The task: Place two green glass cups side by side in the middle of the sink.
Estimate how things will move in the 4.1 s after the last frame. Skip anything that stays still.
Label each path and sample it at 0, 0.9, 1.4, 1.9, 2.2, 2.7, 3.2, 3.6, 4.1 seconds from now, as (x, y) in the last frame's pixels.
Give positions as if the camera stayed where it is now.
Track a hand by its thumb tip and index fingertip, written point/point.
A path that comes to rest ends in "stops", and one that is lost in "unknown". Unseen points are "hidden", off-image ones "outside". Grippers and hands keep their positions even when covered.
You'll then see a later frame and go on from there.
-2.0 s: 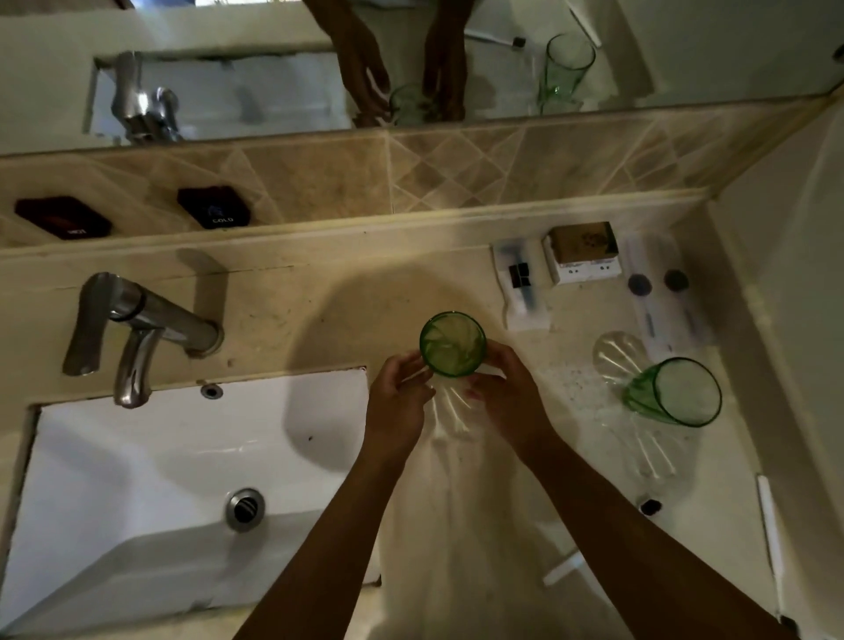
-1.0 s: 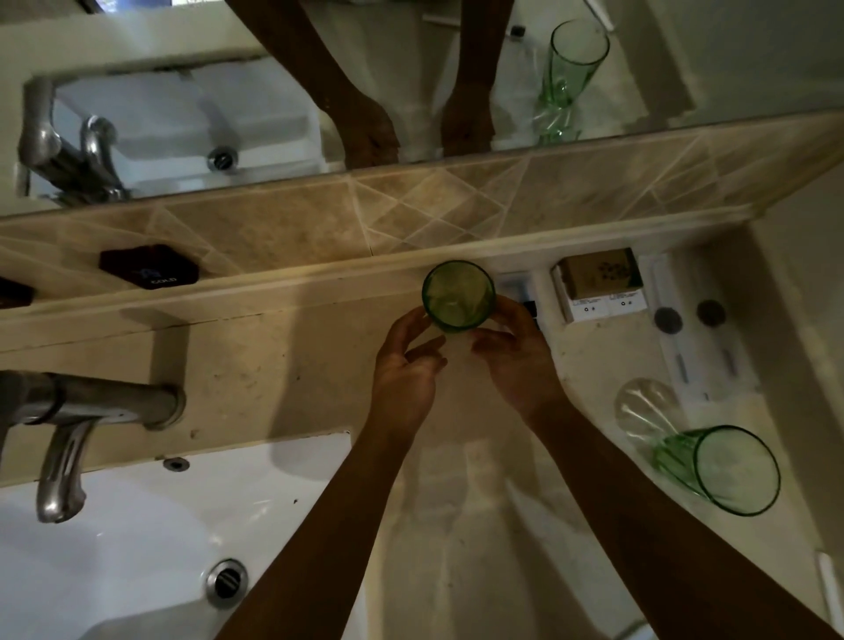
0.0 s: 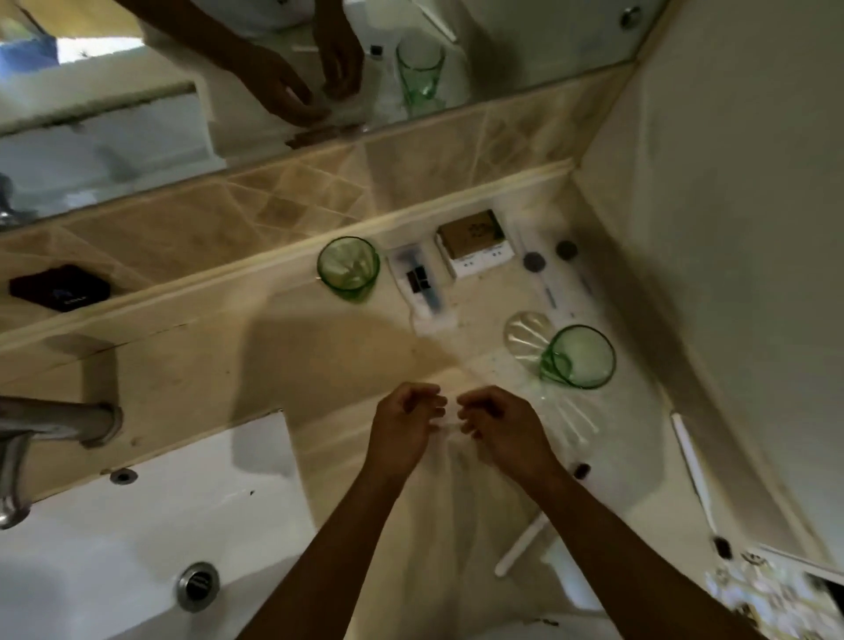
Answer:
green glass cup: (576, 358) (575, 357) (466, 364) (301, 371) (270, 343) (248, 303) stops
left hand: (430, 403)/(439, 394) (547, 393)/(547, 359) (440, 397)/(441, 366) (270, 405)/(270, 388) (243, 375)/(245, 356) (213, 332)/(221, 314) (214, 330)/(218, 315) (218, 328)/(220, 314) (248, 379)/(254, 368)
right hand: (471, 414)/(460, 406) (592, 390)/(583, 349) (489, 398)/(484, 348) (328, 404)/(324, 363) (301, 378)/(296, 334) (281, 343)/(278, 298) (278, 345)/(277, 299) (276, 341)/(276, 295) (347, 382)/(346, 352)

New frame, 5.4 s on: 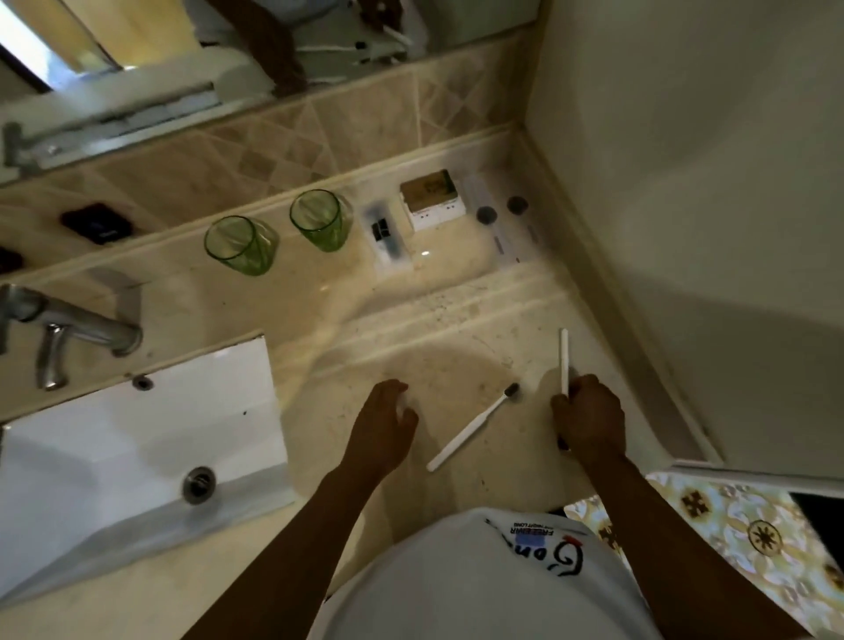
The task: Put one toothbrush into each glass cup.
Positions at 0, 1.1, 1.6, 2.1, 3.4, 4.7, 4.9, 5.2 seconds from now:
white toothbrush with black bristles: (564, 385) (366, 179) (340, 171) (335, 191) stops
white toothbrush with black bristles: (473, 426) (473, 426) (473, 426) (473, 426) (473, 426) (361, 349) (348, 341) (328, 315)
left hand: (411, 412)/(403, 388) (309, 319)/(282, 297) (309, 320)/(281, 298) (311, 321)/(281, 298) (312, 323)/(283, 301) (306, 322)/(284, 303) stops
right hand: (561, 397)/(572, 392) (363, 175)/(346, 171) (334, 161)/(325, 169) (331, 186)/(336, 186) (390, 289)/(391, 300) (358, 346)/(354, 341) (343, 328)/(339, 333) (325, 304)/(320, 312)

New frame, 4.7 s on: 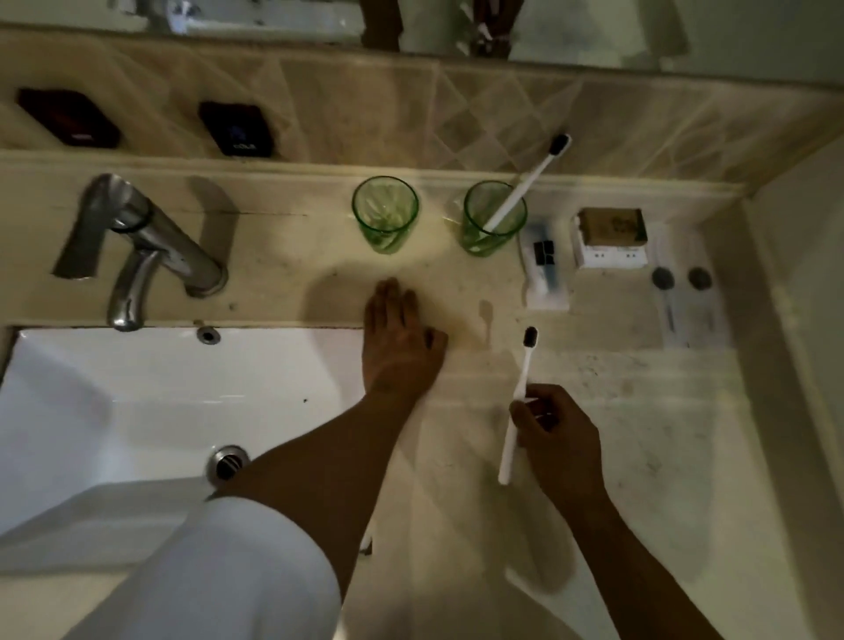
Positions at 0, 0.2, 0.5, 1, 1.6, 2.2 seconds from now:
white toothbrush with black bristles: (518, 405) (502, 392) (485, 344) (440, 160) (402, 127) (390, 146)
left hand: (431, 333)/(405, 298) (432, 333)/(407, 298) (430, 333)/(407, 302) (329, 256)/(312, 260) (325, 250)/(311, 228) (325, 252)/(312, 231)
right hand: (516, 400)/(516, 393) (513, 376)/(506, 381) (499, 338)/(492, 347) (462, 197)/(463, 202) (422, 179)/(423, 189) (413, 188)/(413, 195)

